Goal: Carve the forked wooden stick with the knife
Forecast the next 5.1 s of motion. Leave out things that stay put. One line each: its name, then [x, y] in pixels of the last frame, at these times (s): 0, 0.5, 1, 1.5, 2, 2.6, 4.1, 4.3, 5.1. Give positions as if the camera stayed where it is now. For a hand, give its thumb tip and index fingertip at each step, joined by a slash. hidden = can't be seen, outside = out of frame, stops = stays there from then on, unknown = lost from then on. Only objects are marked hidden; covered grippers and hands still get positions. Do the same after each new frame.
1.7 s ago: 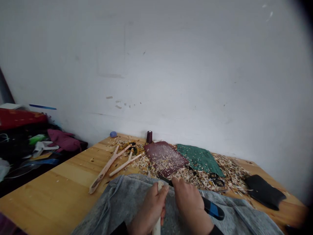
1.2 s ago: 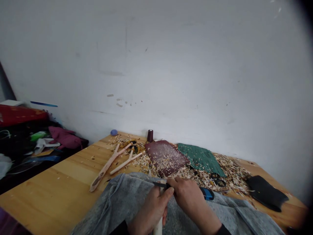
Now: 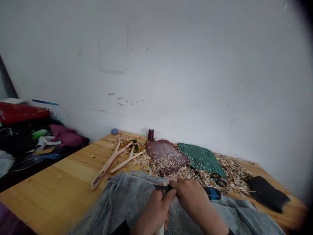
knife with blue and black handle: [209, 193] [208, 200] [208, 207] [211, 203] [208, 205] [184, 182] [210, 193] [212, 194] [211, 201]
pale forked wooden stick: [161, 230] [161, 230] [159, 226] [159, 218] [157, 216] [167, 198] [163, 222] [162, 225] [160, 231]
left hand: [175, 189]/[175, 202] [173, 188]/[171, 202] [170, 183]/[168, 195] [163, 179]/[168, 188] [161, 179]/[168, 192] [175, 183]/[172, 194] [181, 196]/[177, 196] [182, 195]/[176, 197] [182, 189]/[177, 200]
right hand: [178, 188]/[172, 189] [179, 189]/[173, 189] [183, 185]/[177, 185] [182, 183]/[176, 179] [181, 186]/[173, 180] [183, 181]/[176, 175] [183, 190]/[175, 186] stops

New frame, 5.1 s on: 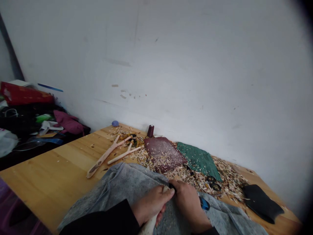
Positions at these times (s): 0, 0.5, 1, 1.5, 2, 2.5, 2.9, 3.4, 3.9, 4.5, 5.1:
knife with blue and black handle: [203, 203] [202, 196] [203, 198] [204, 200] [203, 203] [205, 200] [204, 203] [206, 211] [206, 208] [207, 209] [207, 211]
left hand: [175, 189]/[169, 198] [174, 193]/[168, 200] [173, 191]/[167, 202] [173, 191]/[168, 202] [172, 187]/[164, 206] [173, 191]/[170, 202] [173, 190]/[169, 206] [170, 188]/[167, 199] [172, 190]/[165, 205] [172, 191]/[170, 203] [173, 191]/[170, 200]
right hand: [176, 189]/[169, 185] [176, 190]/[167, 185] [175, 189]/[168, 187] [174, 190]/[168, 189] [176, 188]/[169, 187] [175, 191]/[169, 192] [175, 190]/[169, 190] [179, 191]/[172, 190] [177, 192]/[171, 194] stops

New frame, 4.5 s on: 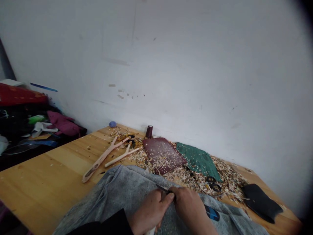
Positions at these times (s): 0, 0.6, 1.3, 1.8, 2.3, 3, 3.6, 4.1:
knife with blue and black handle: [209, 212] [209, 214] [209, 217] [208, 215] [209, 221] [208, 211] [206, 216] [207, 213]
left hand: [173, 194]/[170, 207] [173, 194]/[171, 204] [172, 193]/[170, 205] [170, 193]/[168, 205] [171, 193]/[169, 205] [173, 195]/[170, 214] [170, 195]/[166, 212] [171, 194]/[168, 204]

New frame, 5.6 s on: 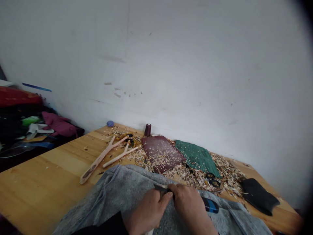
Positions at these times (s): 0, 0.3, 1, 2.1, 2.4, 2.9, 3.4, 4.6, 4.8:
knife with blue and black handle: [207, 205] [209, 209] [208, 213] [209, 210] [207, 213] [207, 212] [207, 217] [202, 203] [203, 207]
left hand: [170, 191]/[169, 210] [170, 191]/[170, 209] [170, 190]/[171, 206] [173, 193]/[170, 201] stops
right hand: [177, 192]/[170, 193] [178, 192]/[173, 194] [178, 193]/[171, 193] [176, 194]/[168, 195] [176, 193]/[169, 192] [175, 194]/[167, 196] [175, 193]/[168, 192] [173, 193]/[165, 188] [175, 194]/[167, 188]

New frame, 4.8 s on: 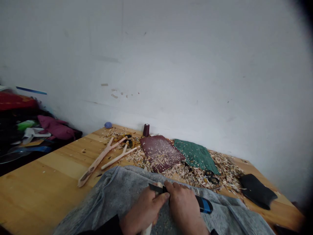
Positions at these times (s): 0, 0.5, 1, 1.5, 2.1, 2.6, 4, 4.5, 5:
knife with blue and black handle: [202, 204] [203, 210] [202, 201] [202, 209] [203, 201] [202, 198] [204, 211] [204, 210] [204, 207]
left hand: [168, 193]/[167, 201] [168, 189]/[164, 201] [170, 193]/[167, 201] [168, 190]/[163, 200] [170, 194]/[167, 204] [171, 195]/[166, 208] [167, 191]/[165, 201] stops

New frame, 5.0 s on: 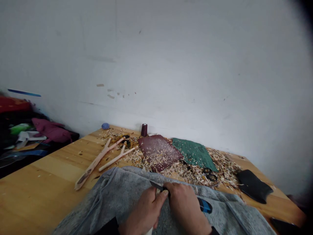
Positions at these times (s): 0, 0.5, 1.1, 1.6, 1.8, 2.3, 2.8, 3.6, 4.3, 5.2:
knife with blue and black handle: [202, 205] [209, 208] [200, 205] [201, 201] [200, 201] [202, 200] [199, 198] [177, 178] [181, 179] [182, 182]
pale forked wooden stick: [150, 232] [148, 220] [144, 220] [156, 215] [154, 216] [147, 229] [149, 225] [126, 153] [131, 181] [134, 177]
left hand: [167, 191]/[164, 202] [157, 179]/[168, 190] [155, 175]/[159, 198] [161, 191]/[168, 206] [165, 188]/[167, 200] [164, 181]/[166, 200] [164, 186]/[167, 200] [155, 148]/[151, 145] [163, 184]/[164, 179] [166, 174]/[166, 172]
right hand: [171, 191]/[165, 192] [180, 185]/[174, 184] [173, 187]/[166, 181] [177, 185]/[168, 177] [176, 187]/[167, 179] [176, 185]/[169, 178] [173, 188]/[165, 182] [177, 177]/[172, 173] [181, 179]/[176, 170] [177, 180]/[174, 170]

